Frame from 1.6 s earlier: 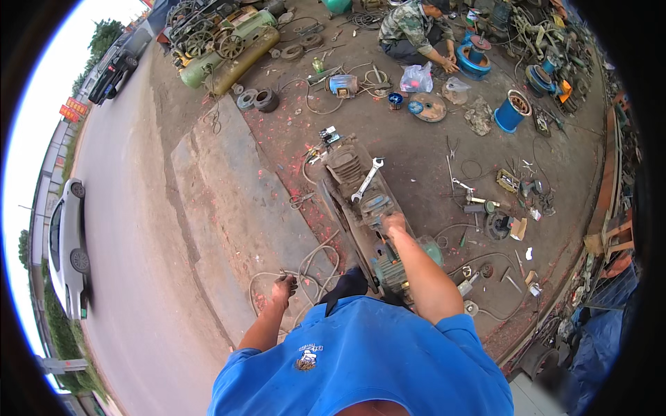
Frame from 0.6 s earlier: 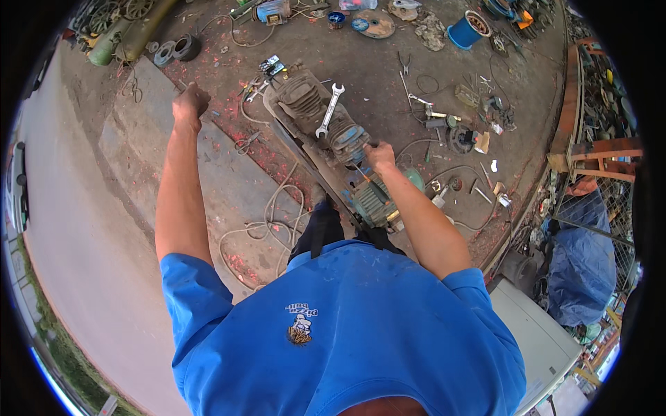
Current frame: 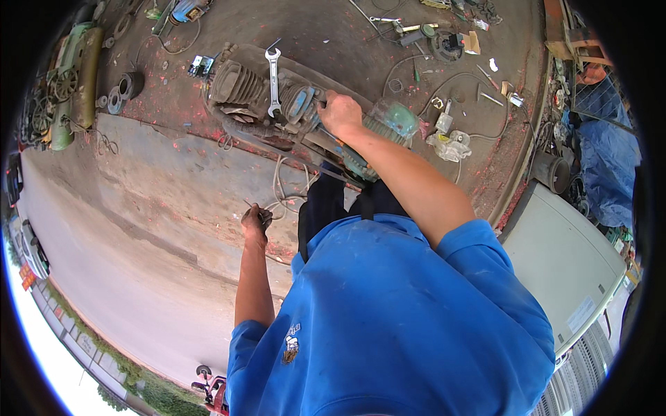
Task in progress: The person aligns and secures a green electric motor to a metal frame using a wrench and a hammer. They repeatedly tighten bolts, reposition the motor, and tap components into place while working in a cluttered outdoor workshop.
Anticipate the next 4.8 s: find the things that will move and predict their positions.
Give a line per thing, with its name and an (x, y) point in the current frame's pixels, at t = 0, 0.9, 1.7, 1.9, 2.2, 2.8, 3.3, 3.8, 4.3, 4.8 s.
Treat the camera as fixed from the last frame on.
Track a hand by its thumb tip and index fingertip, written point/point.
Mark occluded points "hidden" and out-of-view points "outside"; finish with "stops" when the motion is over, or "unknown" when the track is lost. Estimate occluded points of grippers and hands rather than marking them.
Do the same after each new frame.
long screwdriver with green and orange handle: (344, 147) (344, 147) (340, 142) (340, 144) (339, 143) (356, 155) (440, 154) (412, 113) stops
bunch of small metal hex keys: (256, 211) (272, 198) (298, 178) (300, 177) (303, 173) (305, 179) (361, 142) (353, 113) (349, 118) (352, 120)
thin metal rod: (322, 101) (367, 82) hidden hidden hidden hidden hidden (381, 74) stops
left hand: (254, 205)/(261, 210) (273, 193)/(280, 200) (301, 176)/(306, 181) (302, 175)/(307, 180) (304, 173)/(311, 176) (310, 179)/(312, 181) (369, 146)/(369, 144) (355, 114)/(359, 119) (338, 114)/(337, 120) (337, 116)/(336, 121)
right hand: (319, 107)/(328, 100) (376, 102)/(385, 99) (347, 162)/(354, 149) (346, 163)/(353, 150) (349, 161)/(354, 148) (372, 176)/(380, 167) (440, 175)/(442, 174) (423, 120)/(425, 117) (407, 95)/(411, 90) (386, 104)/(386, 99)

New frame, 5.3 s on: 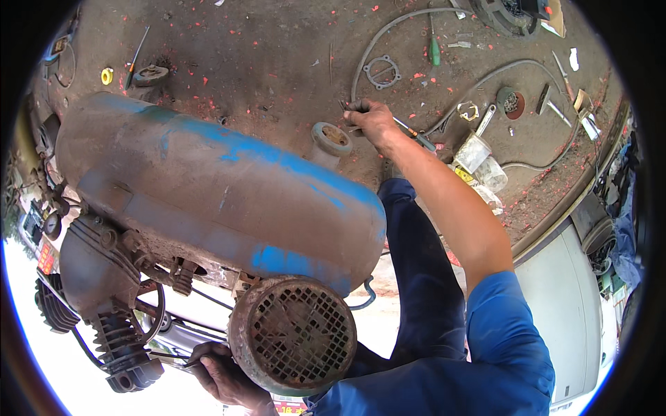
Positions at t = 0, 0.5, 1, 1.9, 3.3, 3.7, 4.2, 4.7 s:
bunch of small metal hex keys: (189, 363) outside hidden hidden (102, 407) (101, 371) (190, 368) (176, 374)
small dark metal tool: (354, 106) outside outside hidden outside outside (176, 369) (165, 358)
left hand: (198, 355)/(203, 345) outside unknown
right hand: (346, 115)/(347, 111) outside outside unknown

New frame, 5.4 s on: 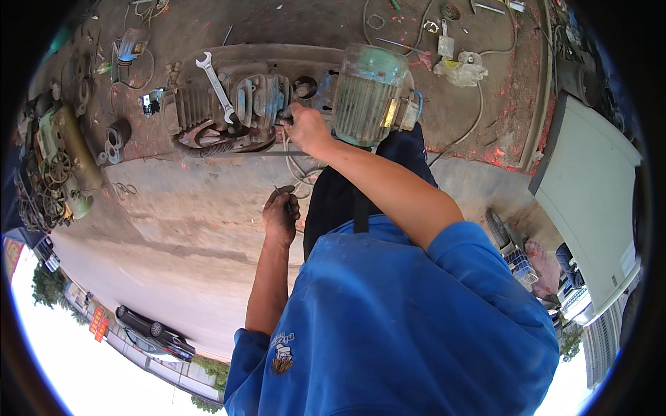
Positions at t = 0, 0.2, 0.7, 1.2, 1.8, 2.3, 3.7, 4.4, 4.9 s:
bunch of small metal hex keys: (283, 193) (287, 192) (291, 153) (287, 155) (292, 125) hidden hidden hidden hidden
small dark metal tool: (284, 119) (286, 118) (315, 157) (325, 158) (303, 122) hidden hidden (298, 118) hidden
left hand: (287, 193)/(291, 188) (289, 191)/(294, 183) (291, 149)/(298, 136) (269, 155)/(269, 141) (289, 122)/(290, 120) (291, 123)/(299, 114) (297, 106)/(305, 113) (292, 111)/(297, 118) (300, 105)/(306, 113)
right hand: (283, 123)/(292, 114) (285, 122)/(294, 116) (314, 167)/(315, 150) (331, 162)/(339, 156) (301, 129)/(315, 123) (299, 129)/(305, 123) (306, 119)/(314, 125) (302, 123)/(319, 119) (309, 105)/(316, 116)

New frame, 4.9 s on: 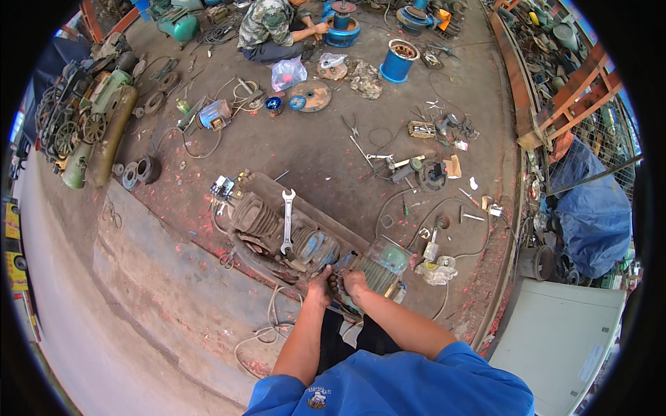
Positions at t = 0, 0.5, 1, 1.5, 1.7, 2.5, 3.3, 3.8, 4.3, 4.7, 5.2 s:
right hand: (340, 269)/(340, 279) (335, 273)/(334, 283) (340, 273)/(339, 282) (332, 283)/(342, 277) (340, 268)/(337, 279) (342, 267)/(338, 276) (343, 269)/(339, 278) (334, 276)/(339, 277) stops

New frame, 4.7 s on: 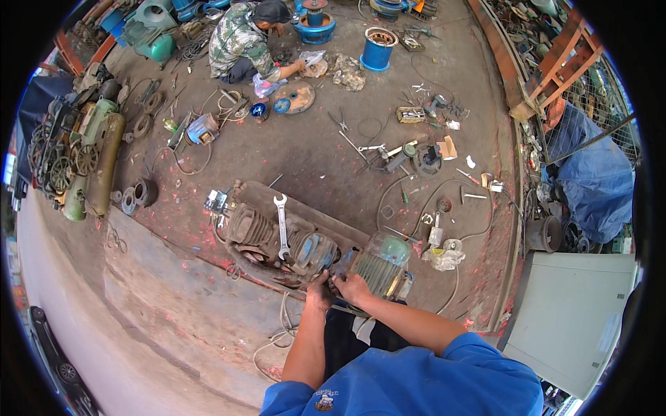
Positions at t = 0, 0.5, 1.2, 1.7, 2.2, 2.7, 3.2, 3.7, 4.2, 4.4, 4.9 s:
right hand: (335, 276)/(338, 283) (339, 278)/(350, 273) (341, 268)/(342, 275) (332, 279)/(341, 280) (340, 286)/(341, 272) (339, 282)/(340, 276) (332, 276)/(340, 273) (336, 279)/(343, 278) (332, 274)/(339, 274) (340, 271)/(347, 271) (336, 281)/(342, 277)

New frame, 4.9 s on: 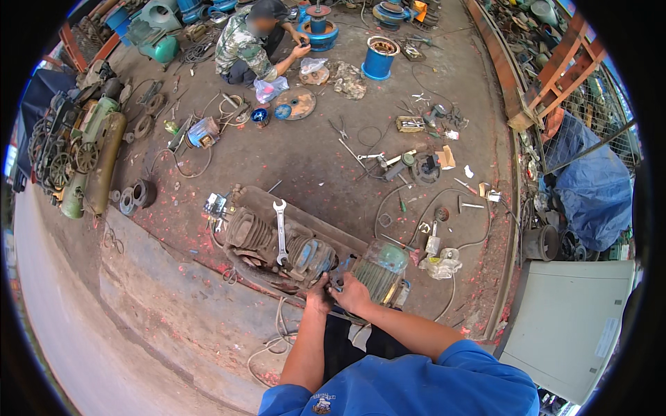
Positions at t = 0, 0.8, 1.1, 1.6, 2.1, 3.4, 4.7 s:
left hand: (324, 272)/(326, 278) (324, 273)/(326, 279) (323, 274)/(325, 280) (324, 274)/(326, 279) (324, 276)/(326, 282) (321, 284)/(329, 286) (329, 298)/(329, 289)

